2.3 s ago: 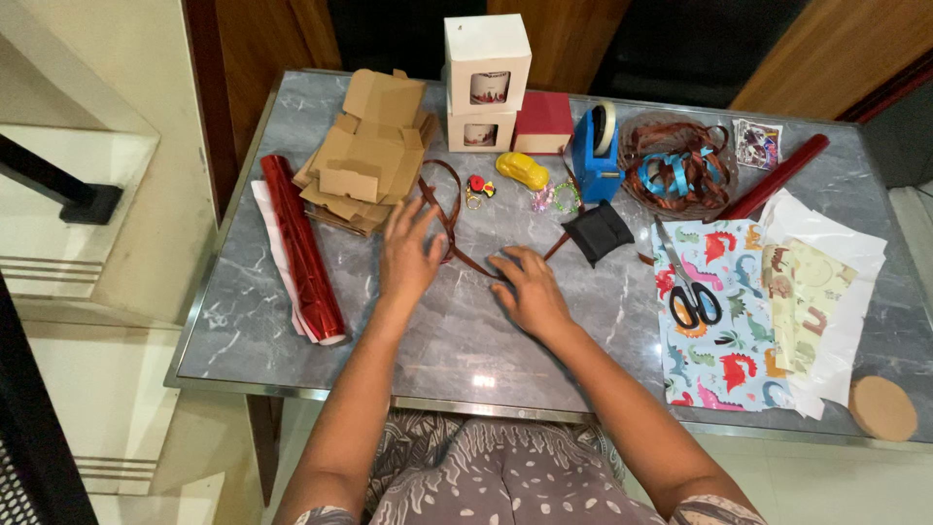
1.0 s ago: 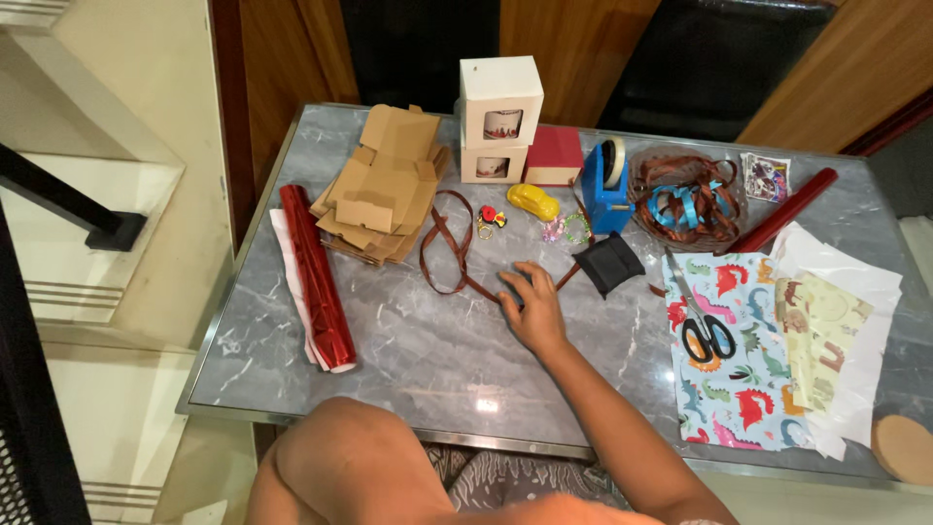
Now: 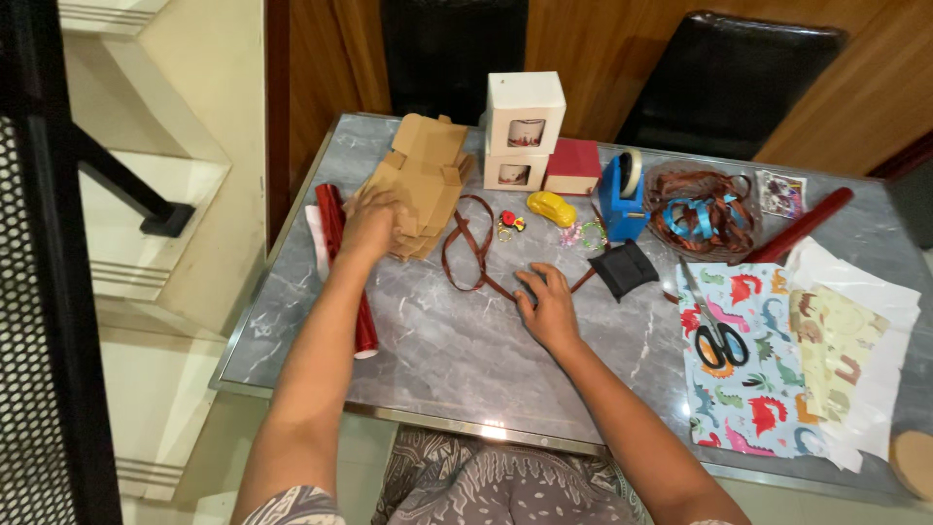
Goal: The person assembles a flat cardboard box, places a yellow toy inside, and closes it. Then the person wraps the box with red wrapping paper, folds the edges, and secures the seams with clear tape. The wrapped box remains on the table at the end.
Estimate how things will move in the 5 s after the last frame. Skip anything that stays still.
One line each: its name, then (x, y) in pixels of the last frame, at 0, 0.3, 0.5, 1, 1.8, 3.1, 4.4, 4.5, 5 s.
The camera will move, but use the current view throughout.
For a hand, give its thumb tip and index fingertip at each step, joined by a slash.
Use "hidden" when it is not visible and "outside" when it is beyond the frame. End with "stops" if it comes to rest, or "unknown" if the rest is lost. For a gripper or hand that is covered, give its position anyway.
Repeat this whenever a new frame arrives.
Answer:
brown cardboard folding box: (413, 182) (419, 177) (420, 197) (523, 310) (532, 318) (542, 312) (538, 302) (538, 298) (534, 314)
left hand: (399, 230)/(404, 208) (404, 211)/(408, 206) (401, 238)/(407, 237) (434, 344)/(439, 348) (447, 322)/(472, 321) (497, 328)/(496, 322) (518, 343)/(508, 303) (519, 354)/(506, 292) (524, 353)/(494, 278)
right hand: (518, 295)/(520, 274) (523, 287)/(525, 268) (547, 269)/(546, 256) (627, 326)/(638, 304) (568, 357)/(577, 313) (563, 353)/(577, 347) (551, 323)/(560, 287) (545, 311)/(549, 264) (534, 321)/(541, 287)

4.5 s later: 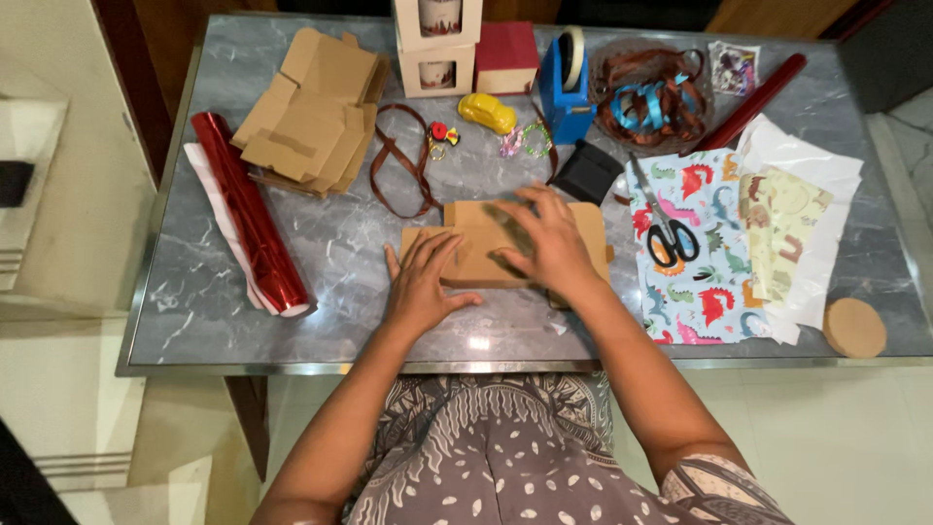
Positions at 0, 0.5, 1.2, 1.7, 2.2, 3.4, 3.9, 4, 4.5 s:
brown cardboard folding box: (493, 245) (490, 261) (505, 256) (501, 257) (494, 268) (484, 264) (486, 262) (488, 260) (499, 256)
left hand: (479, 303)/(458, 238) (484, 302)/(442, 224) (486, 304)/(454, 233) (490, 300)/(458, 237) (444, 247)/(429, 207) (430, 294)/(439, 275) (445, 318)/(450, 274) (450, 318)/(460, 237) (482, 309)/(489, 227)
right hand: (502, 256)/(501, 204) (490, 268)/(496, 230) (549, 246)/(542, 203) (548, 230)/(532, 219) (539, 229)/(534, 203) (520, 285)/(525, 262) (540, 332)/(544, 250) (533, 328)/(547, 244) (515, 304)/(528, 222)

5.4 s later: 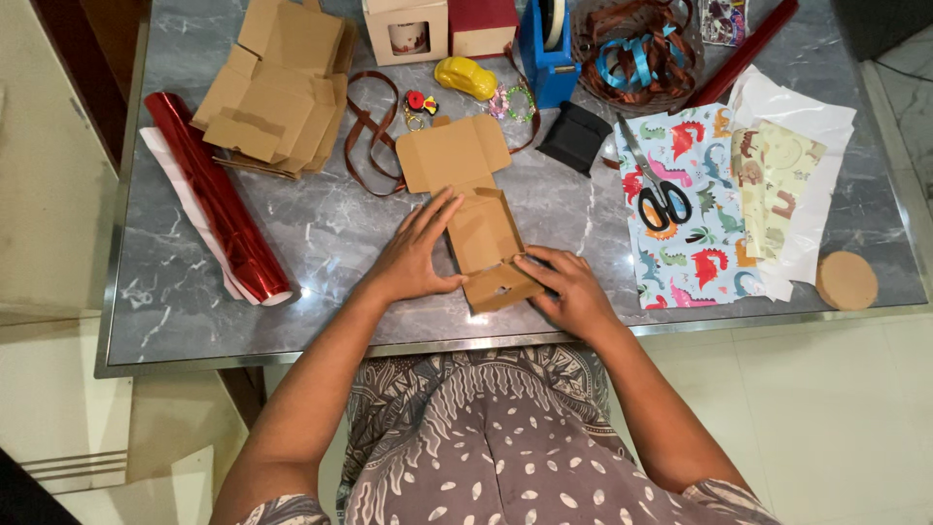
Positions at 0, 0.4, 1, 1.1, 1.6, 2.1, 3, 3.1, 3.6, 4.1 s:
left hand: (463, 284)/(459, 194) (462, 288)/(472, 225) (469, 283)/(466, 249) (467, 280)/(463, 249) (474, 275)/(466, 210) (464, 269)/(457, 261) (471, 274)/(467, 268) (470, 276)/(466, 268) (480, 286)/(480, 266) (455, 280)/(431, 166)
right hand: (533, 296)/(516, 260) (529, 278)/(522, 262) (519, 266)/(521, 253) (521, 264)/(522, 252) (519, 253)/(517, 238) (513, 268)/(509, 251) (502, 270)/(497, 255) (501, 272)/(497, 260) (511, 275)/(516, 229) (511, 210)/(510, 197)

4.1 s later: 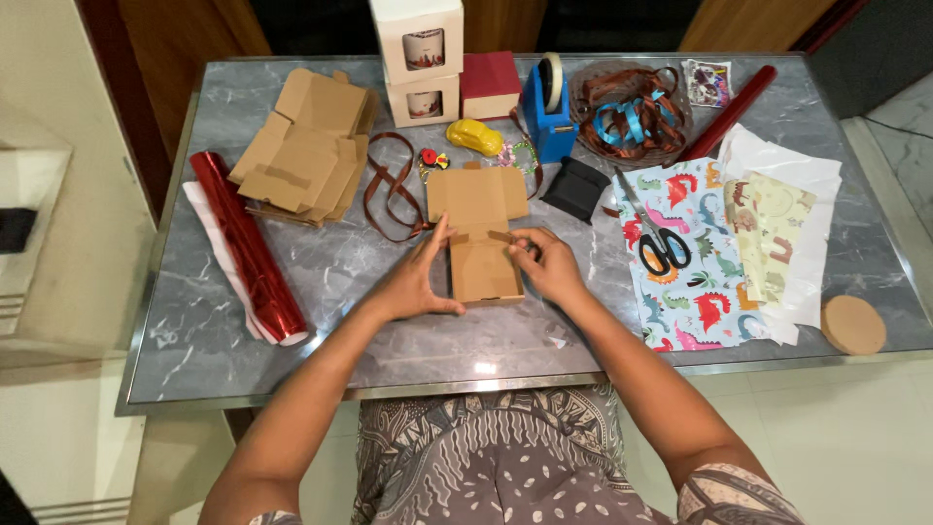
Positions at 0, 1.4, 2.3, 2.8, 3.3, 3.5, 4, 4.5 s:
brown cardboard folding box: (483, 248) (494, 253) (497, 262) (500, 260) (501, 251) (500, 253) (499, 261) (496, 263)
left hand: (465, 314)/(442, 211) (473, 321)/(460, 224) (467, 310)/(438, 216) (468, 309)/(460, 239) (472, 305)/(466, 232) (470, 305)/(464, 234) (470, 303)/(455, 239) (472, 311)/(456, 221)
right hand: (514, 251)/(514, 239) (520, 246)/(556, 195) (529, 242)/(538, 222) (536, 239)/(539, 236) (538, 243)/(535, 216) (530, 250)/(532, 222) (534, 258)/(531, 223) (525, 257)/(522, 222)

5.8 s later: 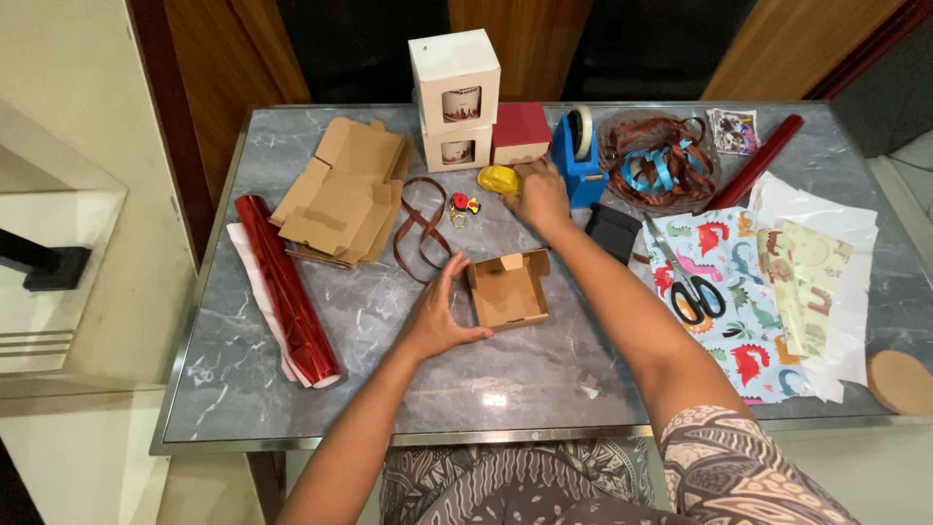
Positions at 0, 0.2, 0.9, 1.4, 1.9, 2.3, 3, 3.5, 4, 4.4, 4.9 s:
yellow toy car: (499, 179) (496, 180) (574, 304) (499, 310) (501, 306) (500, 305) (498, 304) (506, 309) (503, 305) (505, 301) (511, 310)
right hand: (505, 199)/(515, 167) (505, 195)/(511, 171) (584, 315)/(590, 294) (516, 310)/(524, 279) (508, 307)/(518, 282) (507, 311)/(521, 284) (510, 304)/(511, 272) (541, 304)/(543, 293) (517, 306)/(526, 286) (541, 298)/(551, 297) (535, 280)/(528, 248)

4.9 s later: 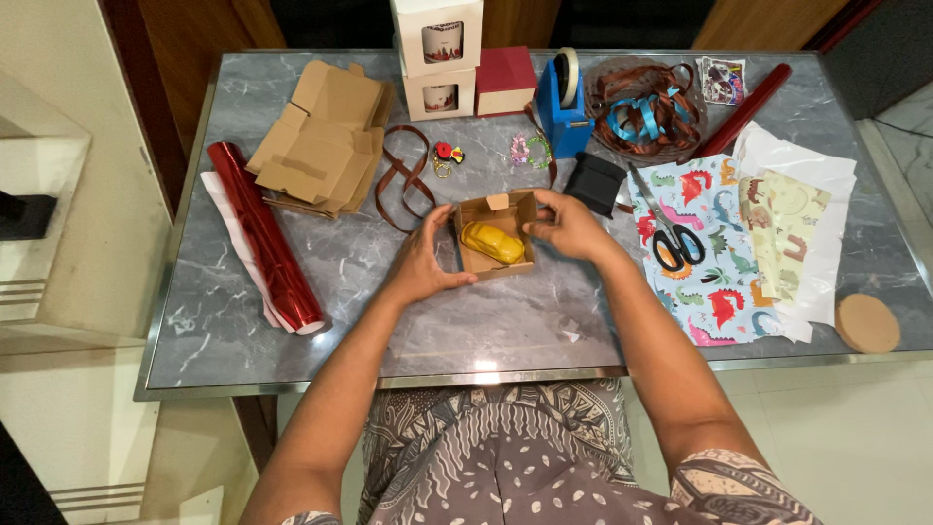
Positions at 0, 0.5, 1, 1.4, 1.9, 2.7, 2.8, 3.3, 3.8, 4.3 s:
left hand: (477, 282)/(445, 204) (477, 283)/(448, 204) (471, 284)/(436, 196) (469, 276)/(459, 209) (468, 273)/(464, 215) (472, 263)/(467, 214) (476, 261)/(466, 215) (482, 260)/(463, 218) (484, 261)/(484, 248) (476, 272)/(485, 252)
right hand: (523, 232)/(516, 201) (527, 234)/(518, 198) (522, 243)/(518, 207) (520, 250)/(519, 204) (519, 257)/(515, 222) (507, 255)/(508, 230) (506, 256)/(507, 231) (504, 254)/(502, 237) (506, 257)/(506, 245) (509, 267)/(505, 243)

